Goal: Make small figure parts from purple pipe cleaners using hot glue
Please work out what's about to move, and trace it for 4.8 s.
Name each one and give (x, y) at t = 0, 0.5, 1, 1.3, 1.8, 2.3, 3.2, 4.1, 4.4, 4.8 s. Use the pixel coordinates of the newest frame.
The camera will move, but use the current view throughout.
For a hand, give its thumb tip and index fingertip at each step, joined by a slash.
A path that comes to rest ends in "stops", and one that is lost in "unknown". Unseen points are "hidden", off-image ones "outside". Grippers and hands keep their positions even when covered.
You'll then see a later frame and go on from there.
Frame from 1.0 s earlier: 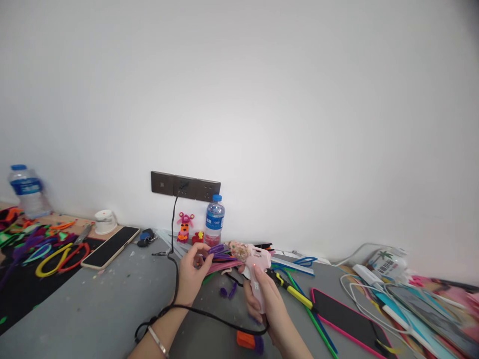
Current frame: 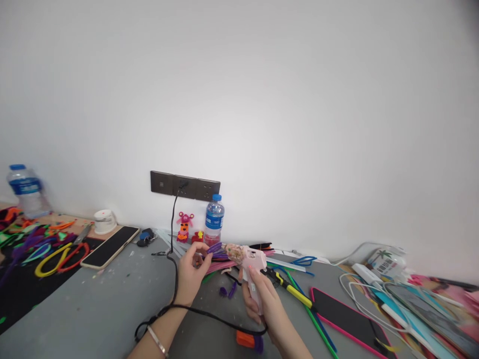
pink hot glue gun: (251, 262) (258, 259) (157, 276) (90, 287) (79, 315) (87, 316) stops
purple pipe cleaner bundle: (213, 248) (214, 251) (221, 255) (224, 259) (225, 261) (220, 253) (222, 255) (224, 258) stops
short purple pipe cleaner piece: hidden hidden (255, 307) (255, 307) (255, 307) (255, 303) (255, 295) (243, 280) (236, 278) (240, 258)
left hand: (210, 253)/(208, 252) (210, 253)/(209, 252) (218, 260)/(216, 258) (218, 262)/(217, 260) (221, 266)/(220, 263) (214, 256)/(213, 254) (216, 259)/(214, 257) (219, 261)/(217, 260) stops
right hand: (250, 265)/(238, 278) (256, 263)/(245, 271) unknown

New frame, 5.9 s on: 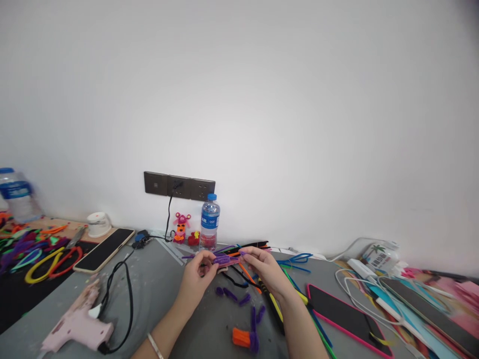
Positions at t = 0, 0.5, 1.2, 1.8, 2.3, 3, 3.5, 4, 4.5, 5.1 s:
purple pipe cleaner bundle: (222, 259) (221, 259) (221, 260) (222, 263) (222, 263) (221, 262) (221, 263) (224, 267) stops
short purple pipe cleaner piece: (237, 254) (239, 257) (234, 254) (225, 261) (224, 261) (223, 261) (223, 261) hidden hidden hidden
right hand: (242, 254)/(239, 253) (244, 252)/(248, 254) (239, 251)/(241, 256) (230, 256)/(231, 261) (229, 257)/(232, 263) (228, 257)/(231, 263) (227, 260)/(227, 255) (226, 268)/(225, 260) (230, 267)/(230, 266) (228, 271)/(228, 266)

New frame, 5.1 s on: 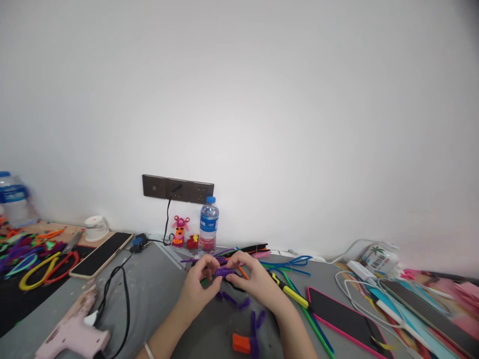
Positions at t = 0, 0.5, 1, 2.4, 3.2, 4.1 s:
left hand: (218, 276)/(218, 271) (217, 277)/(216, 262) (218, 280)/(219, 271) (221, 279)/(221, 275) (198, 253)/(207, 259) (223, 275)/(225, 269)
right hand: (228, 275)/(228, 270) (231, 280)/(229, 274) (233, 282)/(230, 276) (239, 286)/(234, 283) (241, 278)/(240, 276) (240, 281)/(237, 278)

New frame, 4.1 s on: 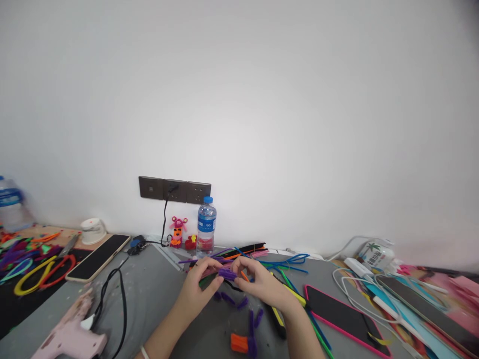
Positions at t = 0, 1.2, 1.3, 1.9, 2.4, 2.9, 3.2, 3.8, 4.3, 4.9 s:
left hand: (220, 275)/(222, 270) (222, 279)/(223, 276) (222, 279)/(224, 277) (223, 279)/(225, 277) (224, 281)/(225, 278) (224, 283)/(224, 280) (223, 282)/(223, 280) (223, 279)/(222, 279) (218, 267)/(216, 271) (220, 264)/(219, 273)
right hand: (237, 280)/(235, 278) (237, 275)/(234, 271) (237, 275)/(234, 272) (237, 276)/(233, 275) (233, 277)/(233, 279) (232, 279)/(232, 280) (231, 279)/(232, 280) (229, 273)/(232, 280) (228, 275)/(225, 261) (228, 272)/(227, 266)

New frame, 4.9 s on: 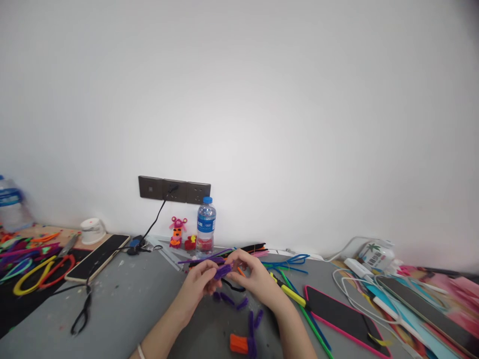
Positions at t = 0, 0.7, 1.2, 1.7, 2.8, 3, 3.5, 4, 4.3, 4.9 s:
left hand: (219, 264)/(219, 273) (221, 272)/(218, 265) stops

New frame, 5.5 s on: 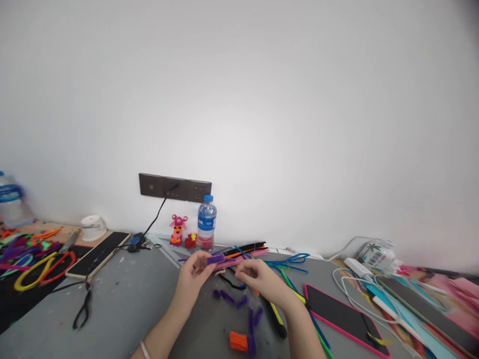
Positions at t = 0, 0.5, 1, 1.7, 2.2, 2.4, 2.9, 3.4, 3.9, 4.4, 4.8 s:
purple pipe cleaner bundle: (216, 259) (217, 261) (217, 260) (218, 262) (218, 261) (218, 262) (218, 262) (224, 270) (228, 276) (225, 272) (219, 263)
short purple pipe cleaner piece: (228, 297) (227, 296) (234, 257) (237, 253) (236, 253) (237, 253) (235, 255) (232, 256) (230, 263) (232, 261) (225, 275)
left hand: (215, 263)/(211, 259) (216, 264)/(212, 260) (216, 265)/(213, 260) (216, 267)/(213, 262) (216, 266)/(213, 261) (217, 266)/(213, 262) (217, 266)/(214, 262) (223, 275)/(221, 270) (226, 280)/(222, 274) (224, 276)/(222, 271) (218, 267)/(215, 263)
right hand: (236, 274)/(237, 282) (231, 300)/(228, 298) (233, 262)/(233, 254) (239, 251)/(238, 251) (240, 249)/(238, 246) (237, 254)/(241, 256) (238, 251)/(242, 260) (237, 255)/(240, 257) (232, 260)/(234, 260) (236, 255)/(233, 248) (229, 271)/(227, 265)

